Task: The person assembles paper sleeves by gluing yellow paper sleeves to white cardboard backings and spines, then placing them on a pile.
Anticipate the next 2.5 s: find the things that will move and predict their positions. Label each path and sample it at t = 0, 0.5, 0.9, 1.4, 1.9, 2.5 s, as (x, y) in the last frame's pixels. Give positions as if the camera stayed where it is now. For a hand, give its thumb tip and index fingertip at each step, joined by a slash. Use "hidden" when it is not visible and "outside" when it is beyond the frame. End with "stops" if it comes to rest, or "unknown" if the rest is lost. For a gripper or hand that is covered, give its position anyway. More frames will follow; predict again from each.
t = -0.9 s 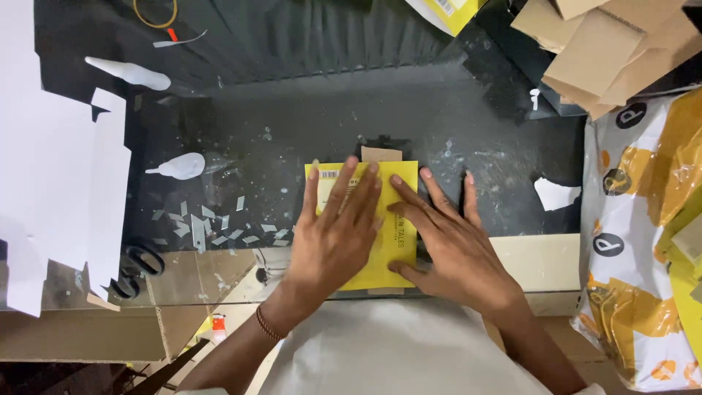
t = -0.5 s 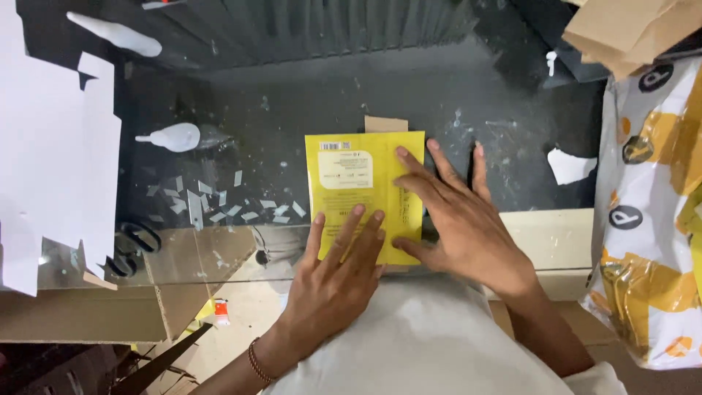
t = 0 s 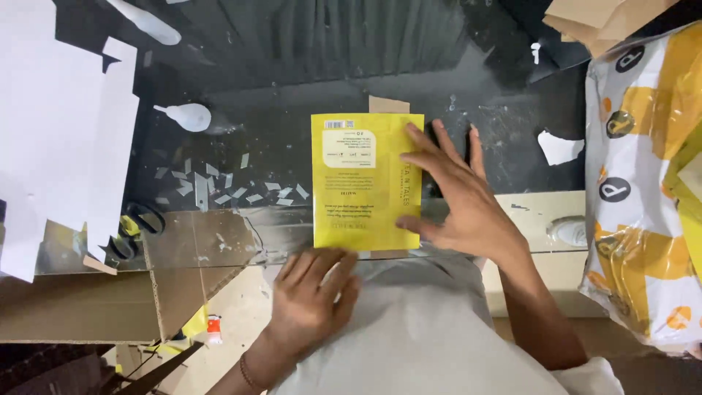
yellow paper sleeve with brown cardboard insert: (367, 181) (368, 175) (361, 159) (355, 131) (352, 117) (351, 117)
left hand: (355, 273)/(354, 256) (373, 270)/(362, 251) (342, 247)/(338, 225) (327, 201)/(317, 181) (320, 185)/(305, 166) (316, 185)/(311, 178)
right hand: (398, 222)/(403, 161) (416, 145)/(411, 114) (425, 132)/(425, 110) (424, 124)/(426, 98) (436, 110)/(440, 101) (441, 107)/(441, 101)

